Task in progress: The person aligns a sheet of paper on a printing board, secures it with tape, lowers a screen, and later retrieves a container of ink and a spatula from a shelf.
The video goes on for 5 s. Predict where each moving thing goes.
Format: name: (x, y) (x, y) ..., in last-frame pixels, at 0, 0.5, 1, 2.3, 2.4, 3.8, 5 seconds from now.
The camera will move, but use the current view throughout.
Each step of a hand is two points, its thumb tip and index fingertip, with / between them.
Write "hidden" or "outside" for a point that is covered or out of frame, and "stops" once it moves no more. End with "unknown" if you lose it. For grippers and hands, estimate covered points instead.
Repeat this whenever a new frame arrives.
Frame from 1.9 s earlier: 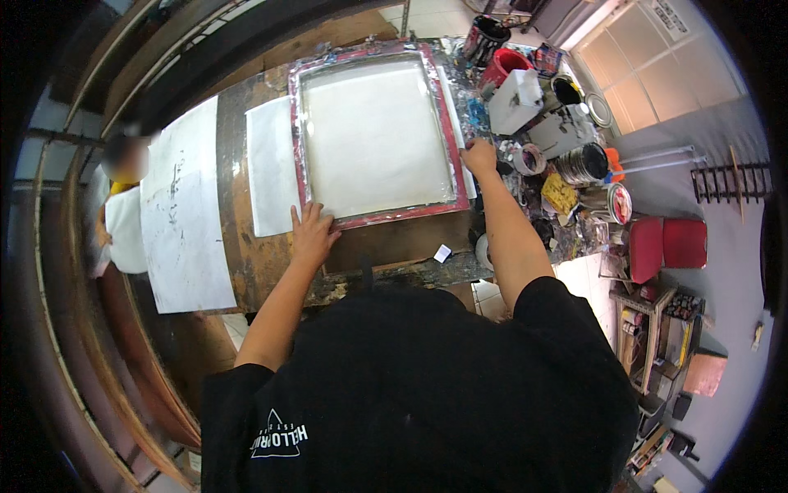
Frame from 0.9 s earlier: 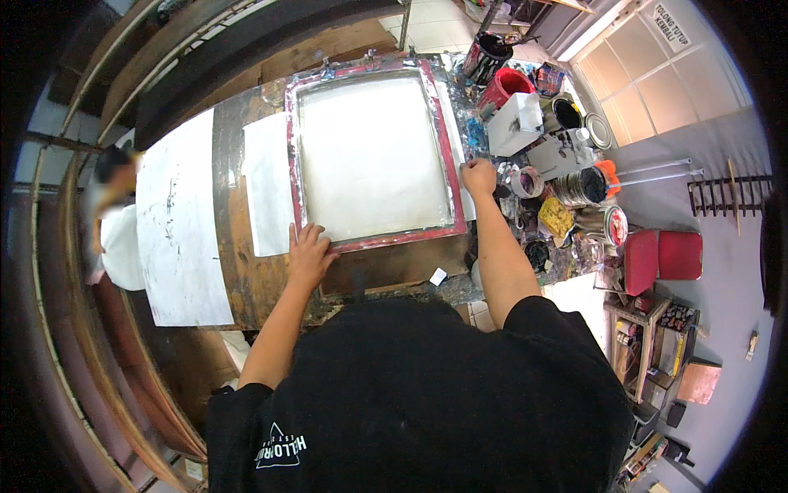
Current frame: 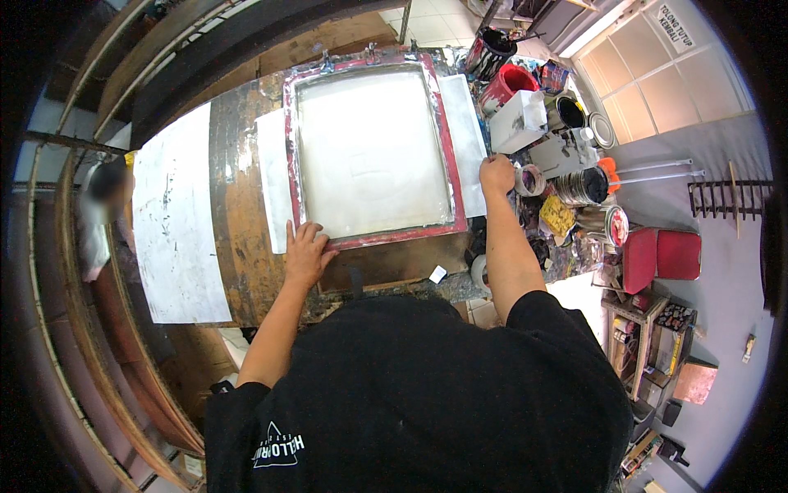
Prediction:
red-framed printing screen: (373, 150) (373, 150) (373, 150) (372, 154) (374, 153) (369, 114) (368, 86)
white sheet of paper: (373, 161) (375, 162) (375, 162) (388, 171) (388, 171) (388, 171) (393, 177)
left hand: (333, 254)/(325, 240) (333, 254)/(326, 241) (335, 249)/(321, 225) (369, 254)/(362, 230) (368, 253)/(362, 229) (323, 169)/(321, 146) (316, 129)/(312, 111)
right hand: (486, 160)/(491, 161) (490, 159)/(495, 163) (485, 159)/(494, 155) (479, 216)/(505, 212) (482, 216)/(504, 212) (498, 204)/(497, 188) (442, 215)/(465, 193)

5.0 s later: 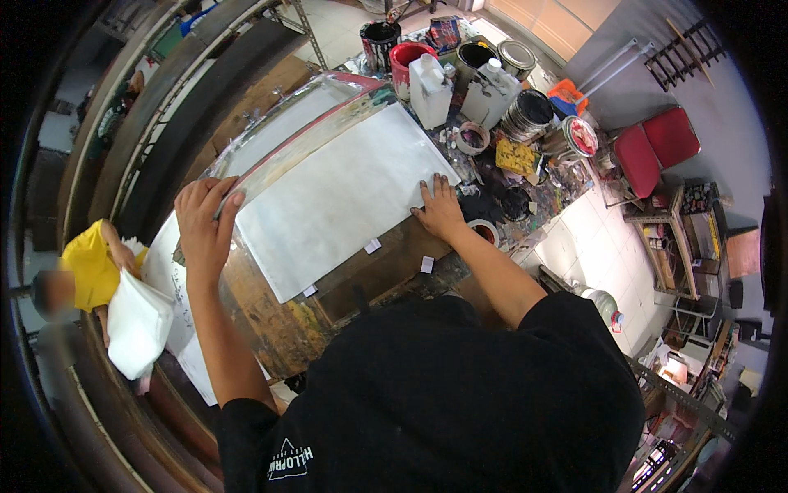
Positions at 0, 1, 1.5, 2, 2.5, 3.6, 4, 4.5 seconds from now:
red-framed printing screen: (283, 133) (282, 142) (294, 169) (294, 172) (295, 173) (316, 177) (321, 182) (320, 184)
left hand: (238, 194)/(231, 181) (253, 202)/(244, 188) (296, 237)/(284, 221) (296, 235)/(284, 221) (302, 238)/(290, 222) (333, 254)/(321, 239) (357, 266)/(347, 255) (306, 277)/(294, 266)
right hand: (412, 209)/(424, 180) (402, 201)/(420, 161) (387, 254)/(375, 229) (386, 256)/(374, 228) (359, 286)/(339, 263) (337, 305)/(316, 287) (419, 280)/(416, 269) (422, 224)/(421, 211)

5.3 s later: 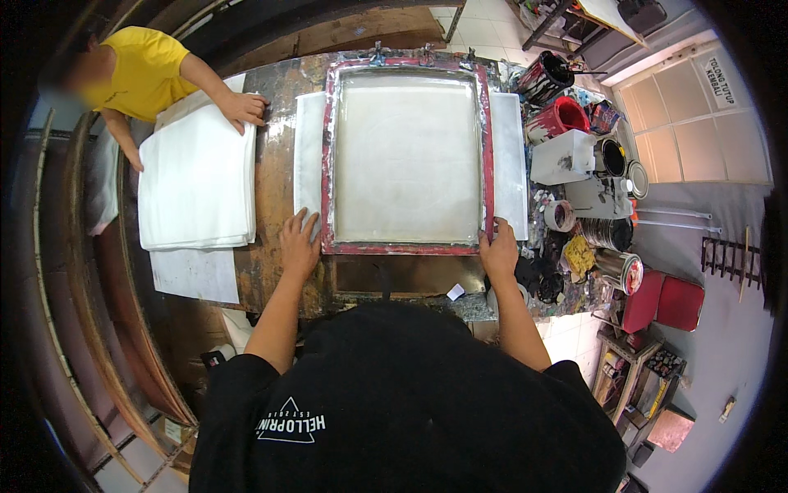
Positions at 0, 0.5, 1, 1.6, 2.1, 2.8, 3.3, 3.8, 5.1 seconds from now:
red-framed printing screen: (408, 157) (408, 157) (408, 157) (408, 157) (408, 157) (408, 157) (410, 157) (426, 139) (444, 59)
left hand: (317, 235)/(315, 213) (326, 237)/(316, 219) (312, 229)/(307, 207) (311, 231)/(306, 208) (310, 230)/(304, 207) (310, 224)/(304, 204) (359, 253)/(354, 232) (334, 200)/(327, 174) (311, 76)/(306, 56)
right hand: (483, 234)/(496, 220) (472, 247)/(497, 230) (471, 253)/(498, 221) (472, 254)/(495, 223) (471, 254)/(495, 223) (468, 250)/(491, 221) (476, 252)/(501, 219) (478, 256)/(490, 244) (448, 247)/(460, 239)

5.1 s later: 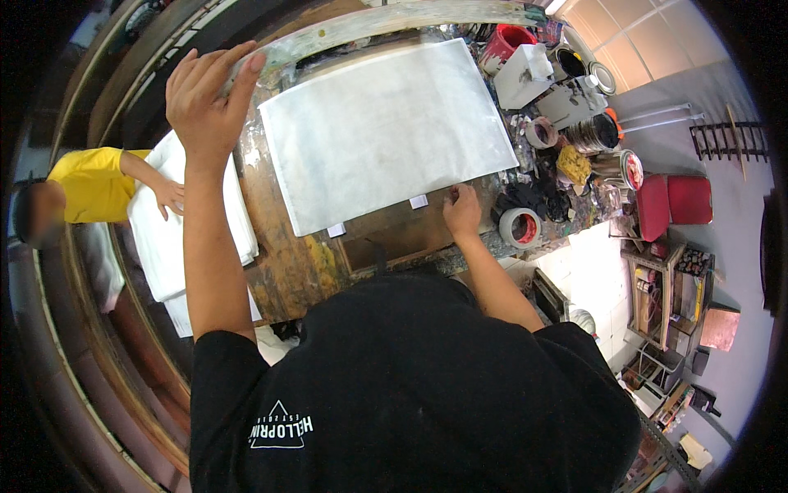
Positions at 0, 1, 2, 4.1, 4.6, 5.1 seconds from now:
red-framed printing screen: (376, 18) (367, 24) (352, 22) hidden hidden hidden
clear tape strip with two paper tabs: (379, 218) (379, 217) (352, 235) hidden hidden (481, 189)
right hand: (445, 200)/(454, 188) (451, 191)/(454, 189) (421, 224)/(422, 214) unknown

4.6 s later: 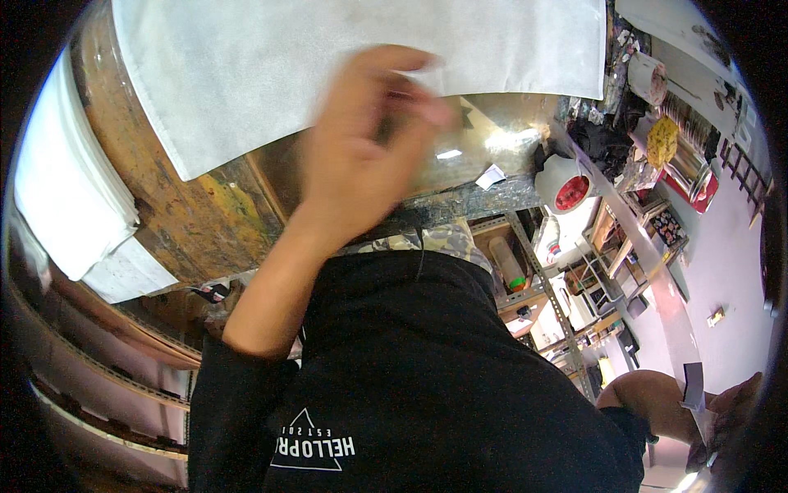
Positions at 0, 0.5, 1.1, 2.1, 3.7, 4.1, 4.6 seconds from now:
clear tape strip with two paper tabs: hidden (605, 205) (405, 127) (404, 118) stops
left hand: (451, 145)/(441, 65) (461, 191)/(457, 170) (283, 163)/(281, 163) (285, 150)/(279, 156) (287, 151)/(265, 169) (331, 192)/(286, 160) (341, 196)/(295, 153)

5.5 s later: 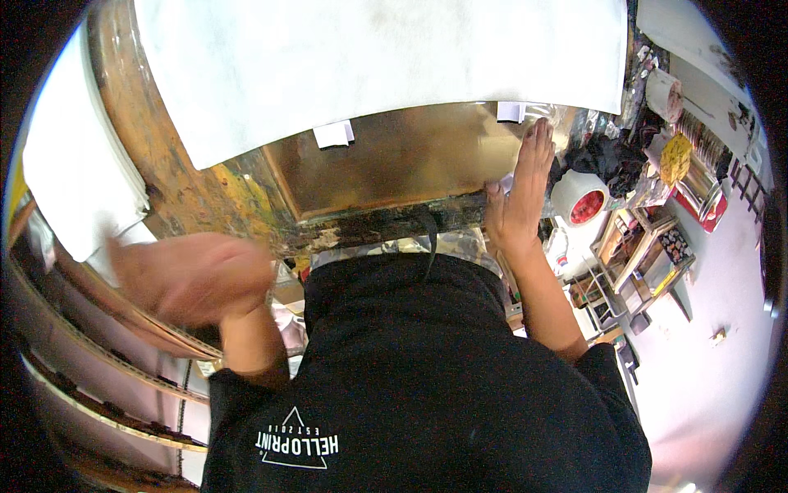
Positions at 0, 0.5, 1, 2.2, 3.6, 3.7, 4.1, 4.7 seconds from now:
small folded white paper tab: (505, 185) (505, 185) (505, 185) (491, 176) (547, 98) (546, 95) (546, 95) (543, 87)
right hand: (477, 179)/(530, 128) (516, 149)/(550, 110) (520, 134)/(538, 102) (487, 179)/(500, 162) (547, 96)/(553, 97) (546, 94)/(553, 96) (539, 90)/(551, 96) (557, 89)/(592, 92)

